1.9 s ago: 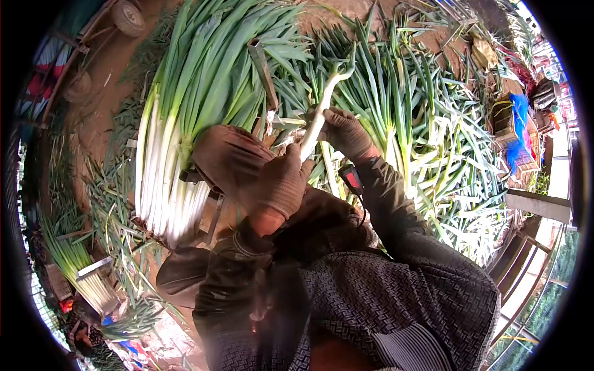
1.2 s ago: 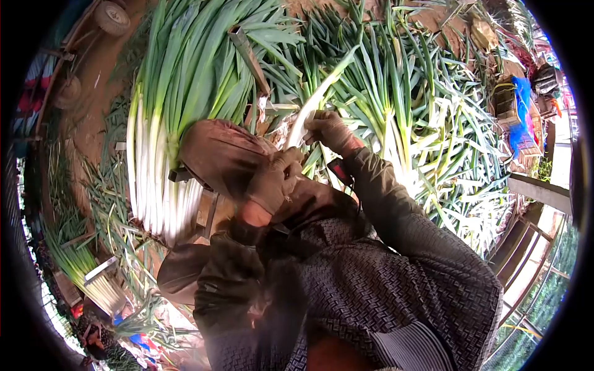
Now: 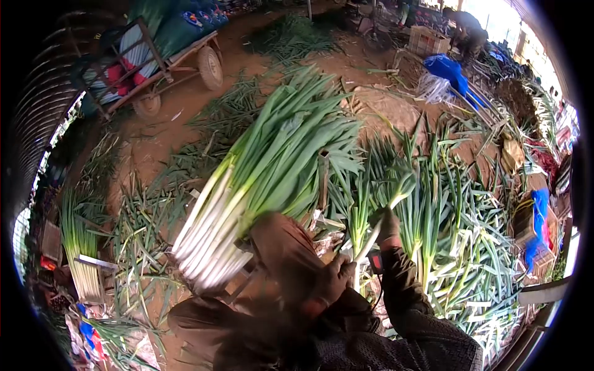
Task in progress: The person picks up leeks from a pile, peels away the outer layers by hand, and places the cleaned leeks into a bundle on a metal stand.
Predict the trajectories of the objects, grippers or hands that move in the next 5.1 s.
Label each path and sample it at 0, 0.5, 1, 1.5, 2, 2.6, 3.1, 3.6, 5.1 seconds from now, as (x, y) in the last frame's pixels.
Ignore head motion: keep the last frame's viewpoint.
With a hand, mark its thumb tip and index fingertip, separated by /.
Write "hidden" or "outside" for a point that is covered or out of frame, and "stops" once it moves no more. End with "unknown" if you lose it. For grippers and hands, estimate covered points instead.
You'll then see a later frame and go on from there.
leek with long white stalk: (381, 221) (408, 215) (446, 208) (411, 213) (358, 257) (212, 161) (205, 183) (211, 183) hidden
left hand: (356, 268)/(351, 265) (349, 237)/(351, 236) (356, 238)/(353, 224) (343, 281)/(339, 264) (270, 324)/(270, 309) (167, 252)/(163, 248) (178, 253)/(177, 250) (200, 237)/(185, 224) (188, 244)/(187, 231)
right hand: (387, 204)/(381, 210) (421, 189)/(414, 193) (466, 190)/(460, 193) (432, 190)/(428, 191) (420, 202)/(412, 198) (295, 82)/(293, 67) (208, 176)/(200, 168) (219, 194)/(208, 184) (403, 264)/(402, 265)

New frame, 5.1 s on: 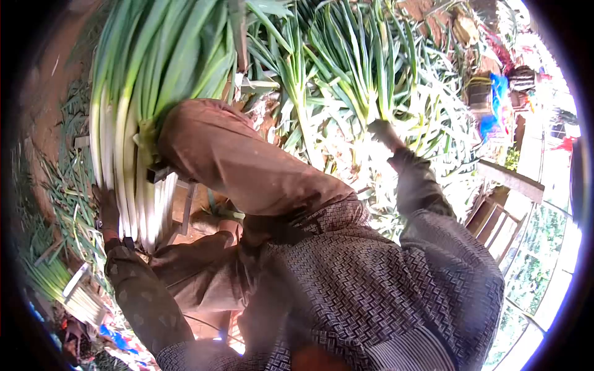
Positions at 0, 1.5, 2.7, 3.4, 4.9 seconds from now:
thick leafy leek: (369, 111) (335, 91) (332, 97) (306, 121) (137, 129)
left hand: (113, 198)/(104, 185) (173, 186)/(162, 171) (347, 184)/(344, 187) (304, 214)/(291, 192) (150, 209)/(117, 207)
right hand: (366, 124)/(364, 125) (348, 125)/(337, 127) (335, 78)/(332, 83) (339, 110)/(351, 81) (147, 135)/(117, 145)

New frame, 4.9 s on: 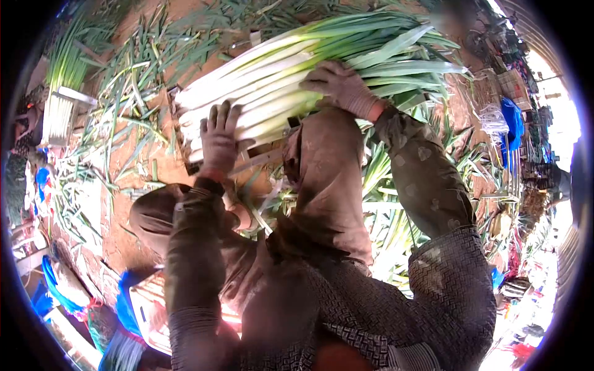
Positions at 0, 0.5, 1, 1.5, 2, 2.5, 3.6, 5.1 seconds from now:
left hand: (248, 137)/(233, 104) (248, 143)/(237, 109) (250, 142)/(240, 105) (249, 142)/(239, 104) (244, 140)/(239, 103) (246, 142)/(239, 107) (239, 136)/(239, 105) (238, 129)/(231, 103)
right hand: (322, 103)/(304, 81) (466, 76)/(457, 55) (341, 87)/(332, 63) (353, 111)/(350, 91) (351, 99)/(340, 76) (350, 94)/(351, 86) (369, 82)/(386, 60) (395, 252)/(397, 254)

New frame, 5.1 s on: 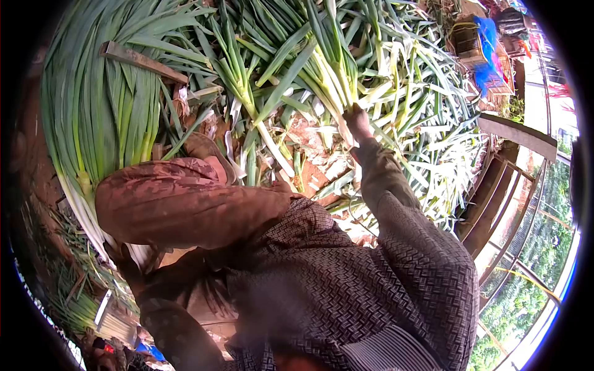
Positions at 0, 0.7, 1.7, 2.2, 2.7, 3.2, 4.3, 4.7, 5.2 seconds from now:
slender leek: (338, 88) (316, 101) (291, 104) (289, 95) (276, 92) (255, 115) (238, 157) (222, 165) (219, 163)
curved leek with roots: (348, 88) (326, 100) (300, 102) (294, 96) (295, 106) (293, 112) (259, 145) (241, 140) (235, 139)
left hand: (121, 242)/(104, 240) (95, 233)/(85, 219) (302, 185)/(287, 176) (294, 195)/(281, 183) (281, 187)/(286, 180) (268, 191)/(279, 193) (241, 286)/(236, 265) (207, 280)/(226, 267) (204, 280)/(225, 268)
right hand: (342, 114)/(348, 112) (323, 116)/(319, 120) (299, 84)/(310, 85) (283, 67)/(291, 65) (301, 33)/(304, 33) (301, 82)/(281, 90) (269, 90)/(258, 91) (272, 87)/(266, 85) (266, 97)/(270, 91)

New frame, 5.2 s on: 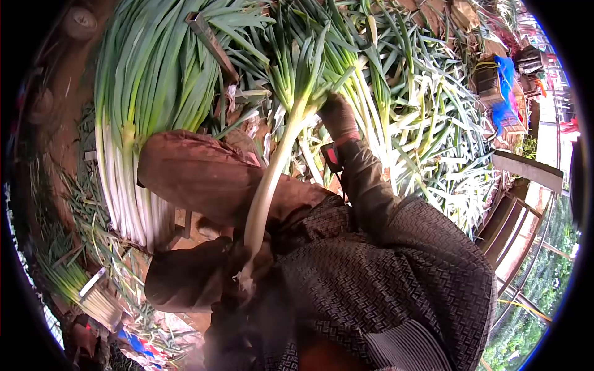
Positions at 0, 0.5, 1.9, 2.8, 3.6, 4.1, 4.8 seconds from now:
slender leek: (289, 137) (285, 138) (284, 142) (266, 149) (286, 147) (290, 143) (295, 158)
curved leek with roots: (295, 128) (290, 127) (292, 133) (286, 151) (290, 132) (294, 124) (306, 129)
left hand: (247, 246)/(267, 240) (250, 247)/(266, 237) (265, 253)/(270, 225) (273, 246)/(272, 226) (266, 246)/(255, 226) (253, 259)/(247, 231) (250, 248)/(247, 225)
right hand: (318, 103)/(321, 100) (331, 97)/(324, 99) (294, 124)/(288, 120) (294, 137)/(281, 138) (332, 115)/(322, 119) (300, 103)/(291, 101) (302, 113)/(313, 115)

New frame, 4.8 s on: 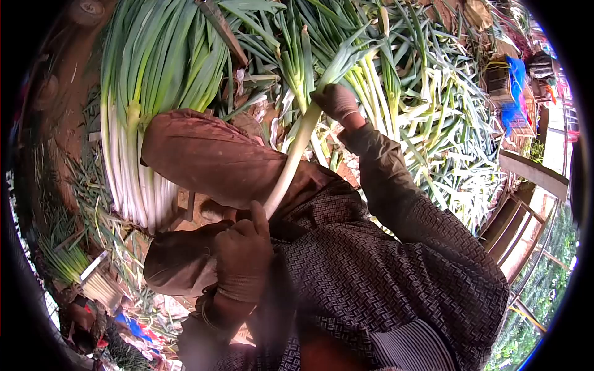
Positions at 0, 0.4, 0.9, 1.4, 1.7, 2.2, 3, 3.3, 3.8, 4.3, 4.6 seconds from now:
slender leek: (302, 139) (321, 123) (313, 136) (308, 124) (149, 120) (112, 118) (119, 130) (115, 134) (115, 132) hidden hidden
curved leek with roots: (314, 111) (411, 74) hidden hidden hidden hidden hidden hidden hidden hidden hidden
left hand: (252, 229)/(250, 205) (256, 220)/(249, 202) (260, 221)/(249, 212) (237, 242)/(224, 229) (151, 246)/(139, 237) (136, 213)/(130, 203) (136, 213)/(131, 208) (133, 215)/(130, 211) (135, 211)/(133, 206) (141, 165)/(113, 155) (141, 166)/(116, 153)
right hand: (311, 96)/(322, 100) (443, 49)/(446, 54) (388, 123)/(377, 125) (344, 67)/(333, 59) outside (110, 96)/(112, 84) (112, 124)/(114, 116) (113, 124)/(114, 117) (125, 121)/(114, 123) (128, 128)/(113, 123) (128, 94)/(111, 76)

